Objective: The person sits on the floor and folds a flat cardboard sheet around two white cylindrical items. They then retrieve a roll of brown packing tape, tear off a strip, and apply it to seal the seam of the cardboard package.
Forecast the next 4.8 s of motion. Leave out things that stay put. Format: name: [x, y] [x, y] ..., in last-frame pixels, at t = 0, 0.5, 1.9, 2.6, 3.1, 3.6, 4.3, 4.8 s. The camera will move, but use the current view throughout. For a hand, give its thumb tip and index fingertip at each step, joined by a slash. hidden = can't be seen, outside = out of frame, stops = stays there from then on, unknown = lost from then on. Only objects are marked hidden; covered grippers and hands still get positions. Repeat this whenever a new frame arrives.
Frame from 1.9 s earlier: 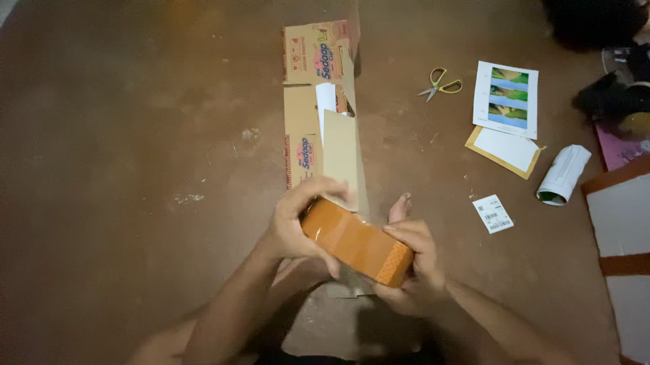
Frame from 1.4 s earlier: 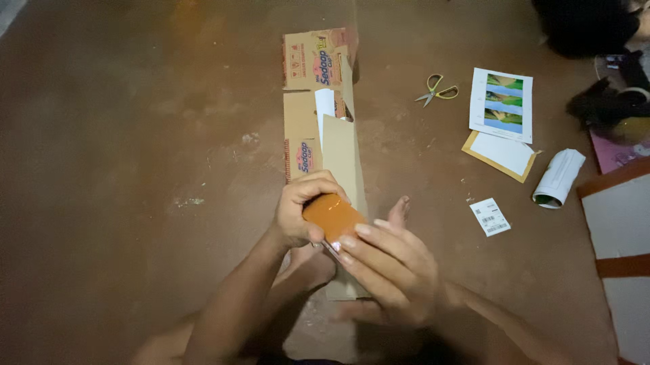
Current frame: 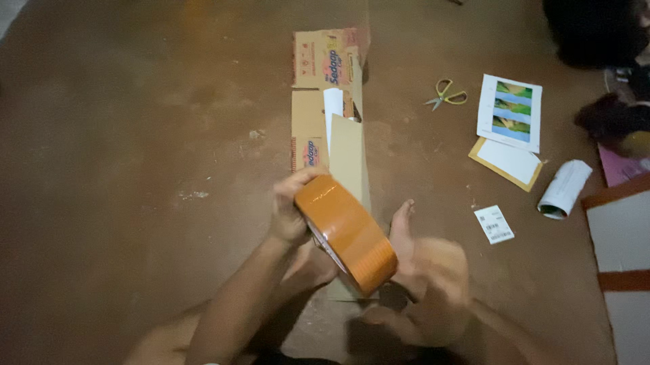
roll of brown packing tape: [345, 234] [351, 239] [347, 251] [343, 255] [350, 253] [356, 271] [362, 266] [373, 251]
left hand: [279, 184]/[335, 188] [300, 167]/[351, 176] [331, 270]/[350, 217] [329, 290]/[344, 219] [340, 282]/[352, 221] [329, 282]/[344, 225] [345, 277]/[353, 232] [286, 191]/[289, 199]
right hand: [367, 302]/[400, 259] [365, 301]/[386, 245] [340, 302]/[354, 291] [359, 299]/[372, 268] [359, 303]/[369, 279] [377, 327]/[394, 276] [396, 304]/[378, 258] [391, 260]/[389, 233]

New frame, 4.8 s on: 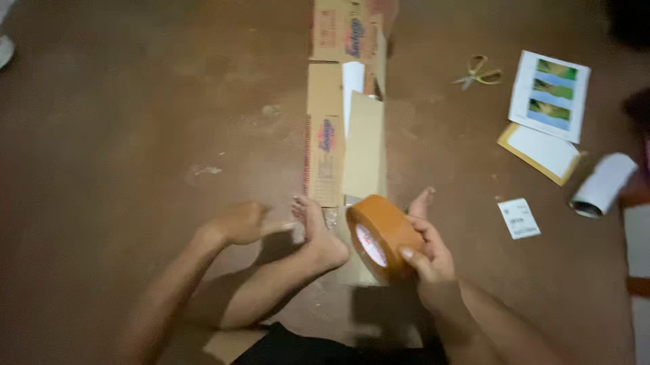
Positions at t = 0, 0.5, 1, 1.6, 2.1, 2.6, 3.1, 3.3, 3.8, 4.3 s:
roll of brown packing tape: [384, 238] [362, 239] [364, 239] [366, 243] [362, 244] [360, 248] [356, 229] [355, 223] [352, 230] [361, 229]
left hand: [292, 166]/[296, 176] [288, 201]/[335, 190] [322, 226]/[350, 198] [308, 197]/[319, 199] [304, 216]/[317, 188] [320, 242]/[348, 204] [295, 195]/[346, 186] [299, 191]/[342, 180] [301, 197]/[350, 188] [314, 196]/[344, 187]
right hand: [404, 249]/[403, 221] [393, 264]/[382, 230] [389, 266]/[378, 225] [376, 262]/[386, 250] [370, 281]/[384, 264] [365, 289]/[387, 273] [368, 285]/[394, 269] [358, 272]/[384, 256] [642, 244]/outside [492, 253]/[581, 249]

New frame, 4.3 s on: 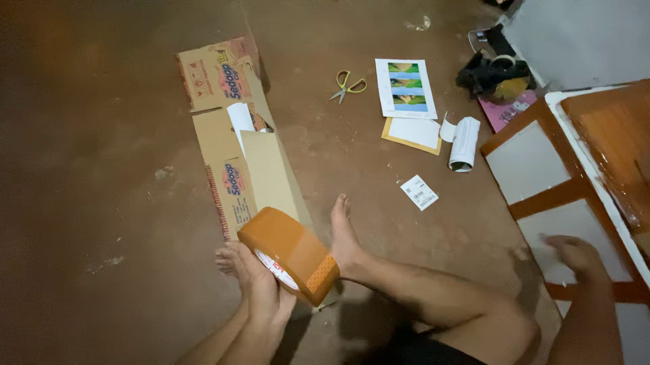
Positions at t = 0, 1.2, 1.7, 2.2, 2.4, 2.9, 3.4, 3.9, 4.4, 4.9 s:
right hand: [405, 230]/[461, 200] [320, 300]/[340, 273] [322, 293]/[343, 288] [322, 292]/[345, 285] [323, 292]/[340, 288] [324, 276]/[338, 284] [323, 281]/[338, 281] [322, 282]/[345, 287] [325, 279]/[346, 289] [323, 283]/[356, 269]

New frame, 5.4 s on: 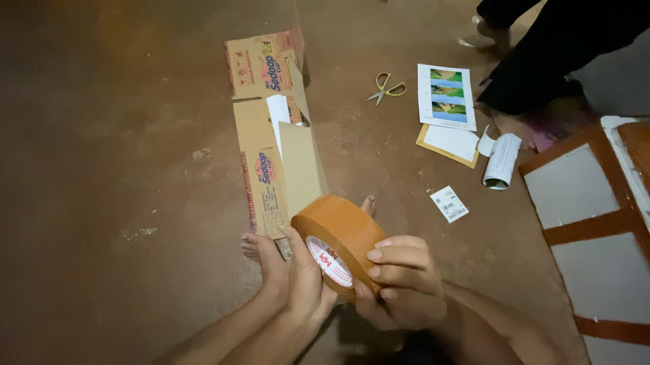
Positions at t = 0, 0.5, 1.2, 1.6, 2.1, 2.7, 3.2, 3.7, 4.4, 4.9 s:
roll of brown packing tape: [338, 247] [341, 249] [340, 248] [337, 250] [343, 258] [335, 259] [336, 258] [336, 256] [324, 257] [311, 261]
right hand: [359, 281]/[389, 298] [362, 280]/[388, 283] [360, 280]/[392, 287] [358, 291]/[367, 254] [373, 288]/[370, 276] [380, 293]/[374, 274] [386, 293]/[376, 284] [392, 304]/[366, 285] [366, 278]/[370, 247] [351, 279]/[351, 263]

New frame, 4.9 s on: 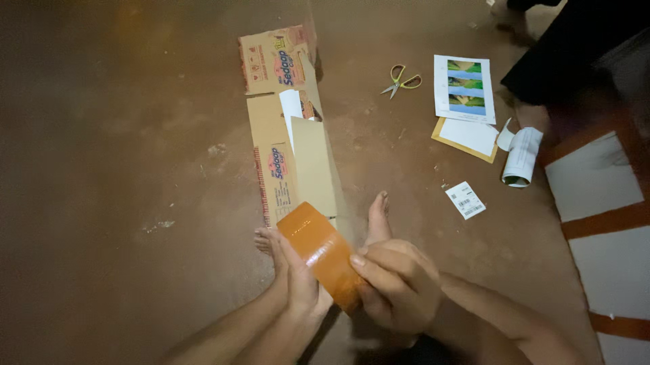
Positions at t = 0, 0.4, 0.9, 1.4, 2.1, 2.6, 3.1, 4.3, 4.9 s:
right hand: [361, 276]/[360, 260] [366, 285]/[363, 262] [369, 283]/[364, 259] [374, 285]/[380, 281] [378, 289]/[382, 280] [381, 277]/[383, 279] [367, 291]/[378, 283] [380, 277]/[379, 257] [382, 272]/[384, 258]

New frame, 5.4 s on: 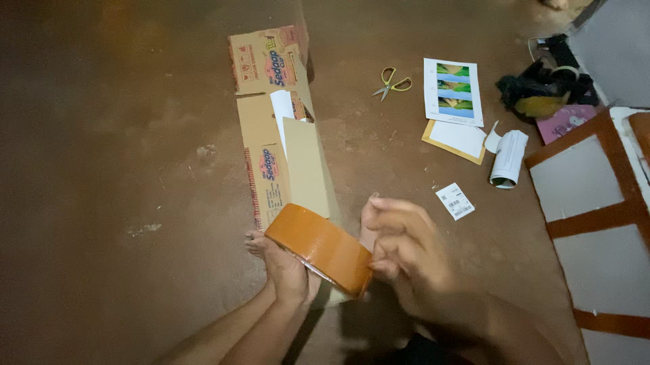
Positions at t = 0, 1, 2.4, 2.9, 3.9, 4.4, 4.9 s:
roll of brown packing tape: [319, 249] [315, 248] [328, 233] [329, 236] [355, 258] [384, 256] [392, 252]
left hand: [245, 240]/[293, 208] [248, 240]/[291, 209] [287, 219]/[316, 208] [287, 220]/[317, 213] [335, 247]/[357, 235] [388, 267]/[368, 230] [400, 255]/[400, 243]
right hand: [376, 259]/[385, 256] [366, 256]/[374, 251] [354, 251]/[372, 229] [360, 250]/[376, 238] [365, 250]/[376, 250] [391, 255]/[401, 255] [398, 250]/[412, 250]

